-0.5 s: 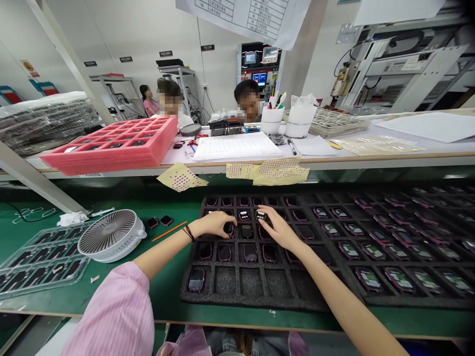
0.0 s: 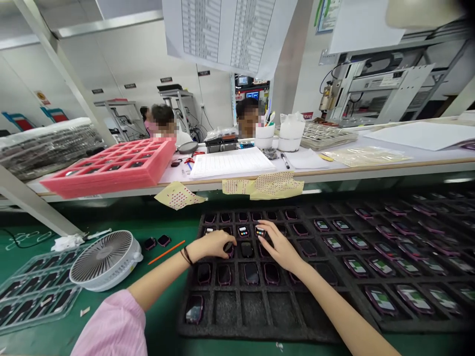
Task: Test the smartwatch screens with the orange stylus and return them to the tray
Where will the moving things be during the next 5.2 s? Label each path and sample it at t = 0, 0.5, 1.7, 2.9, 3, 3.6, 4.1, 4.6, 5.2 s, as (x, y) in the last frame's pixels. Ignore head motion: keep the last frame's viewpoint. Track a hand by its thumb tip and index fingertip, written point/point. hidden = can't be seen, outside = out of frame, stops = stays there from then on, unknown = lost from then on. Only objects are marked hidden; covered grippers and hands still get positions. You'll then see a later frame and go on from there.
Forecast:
stack of purple smartwatches: (229, 248) (238, 242) (264, 246) (236, 255) (237, 255) (237, 271) (237, 277) (218, 301) (229, 273)
left hand: (227, 256)/(237, 247) (237, 252)/(246, 241) (266, 256)/(268, 239) (172, 275)/(171, 278) (171, 274)/(169, 277) (220, 256)/(223, 249) (226, 262)/(231, 261) unknown
right hand: (262, 238)/(256, 229) (264, 236)/(259, 228) (269, 228)/(268, 225) (236, 244)/(225, 245) (237, 245)/(227, 245) (243, 268)/(243, 245) (237, 277)/(245, 251) (223, 291)/(225, 259) (236, 257)/(228, 254)

